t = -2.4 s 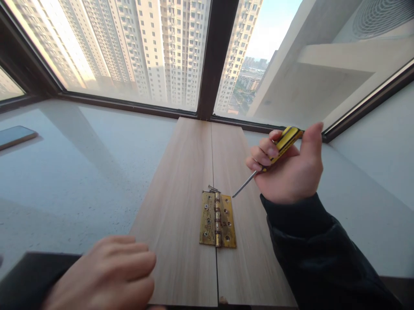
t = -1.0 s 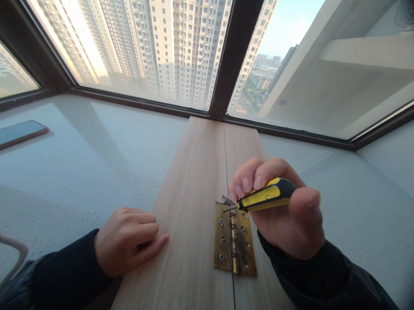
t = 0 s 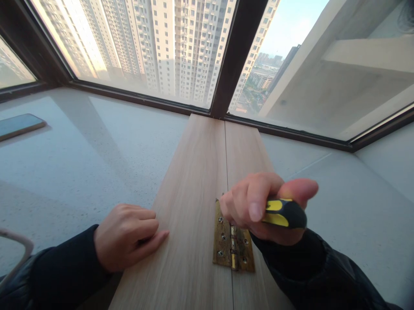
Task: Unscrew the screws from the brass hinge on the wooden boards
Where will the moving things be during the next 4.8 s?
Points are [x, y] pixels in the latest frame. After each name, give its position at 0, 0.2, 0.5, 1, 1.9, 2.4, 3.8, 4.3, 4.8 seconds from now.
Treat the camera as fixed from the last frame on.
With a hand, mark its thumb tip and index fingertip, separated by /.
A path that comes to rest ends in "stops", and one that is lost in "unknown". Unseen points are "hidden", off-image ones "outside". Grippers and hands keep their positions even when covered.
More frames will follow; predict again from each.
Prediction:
yellow and black screwdriver: [268, 212] [273, 211] [271, 205] [266, 205] [271, 195] [268, 203] [274, 202] [278, 195] [282, 202]

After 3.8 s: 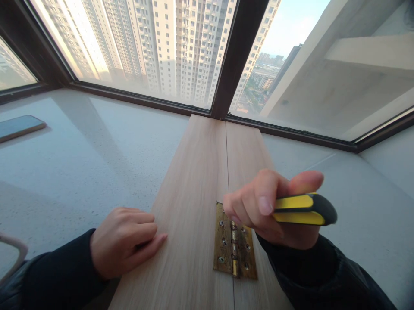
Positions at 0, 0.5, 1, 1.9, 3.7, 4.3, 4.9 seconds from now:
yellow and black screwdriver: [279, 209] [284, 202] [288, 209] [288, 211] [302, 204] [313, 198] [316, 186]
small metal screw: hidden [226, 211] [226, 211] [227, 210] [228, 209] [231, 211] [232, 197]
left hand: [160, 231]/[140, 247] [160, 231]/[140, 248] [160, 231]/[140, 249] [160, 231]/[139, 248] [160, 231]/[141, 248] [167, 233]/[149, 247] [223, 213]/[226, 214]
right hand: [330, 162]/[275, 218] [358, 168]/[279, 212] [344, 160]/[291, 218] unknown

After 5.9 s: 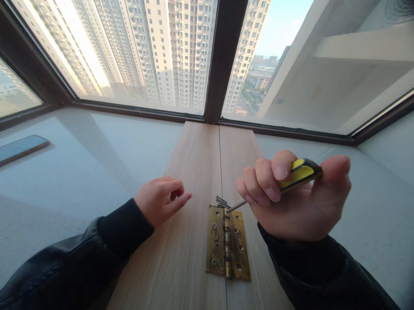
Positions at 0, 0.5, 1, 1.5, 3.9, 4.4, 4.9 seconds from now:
yellow and black screwdriver: [279, 184] [248, 198] [229, 199] [228, 197] hidden [234, 204] [233, 204]
left hand: [188, 194]/[178, 200] [171, 204]/[150, 216] stops
right hand: [346, 149]/[282, 182] [305, 164]/[257, 206] [280, 189]/[230, 181] [287, 160]/[231, 193] unknown

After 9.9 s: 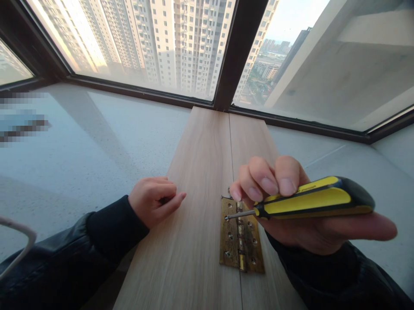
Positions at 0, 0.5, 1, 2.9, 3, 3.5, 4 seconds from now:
yellow and black screwdriver: [299, 203] [292, 192] hidden [296, 195] [298, 193] [285, 181] [297, 187]

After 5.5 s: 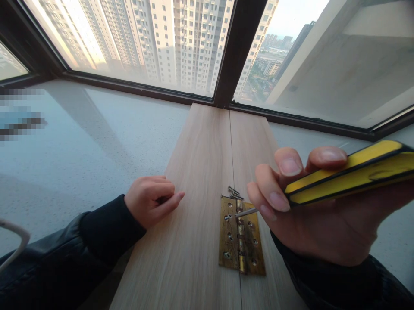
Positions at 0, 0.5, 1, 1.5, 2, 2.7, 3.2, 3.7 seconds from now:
yellow and black screwdriver: hidden hidden [307, 187] [296, 182] [299, 182] [323, 178] [320, 166] [303, 170]
small metal screw: [227, 217] [227, 217] [226, 217] [226, 217] [225, 217] [230, 222] [233, 206] [235, 196]
left hand: [180, 193]/[157, 206] [180, 194]/[156, 205] [180, 194]/[156, 204] [180, 193]/[156, 204] [180, 193]/[157, 206] [188, 199]/[182, 202] [228, 222]/[231, 224] [227, 184]/[212, 187]

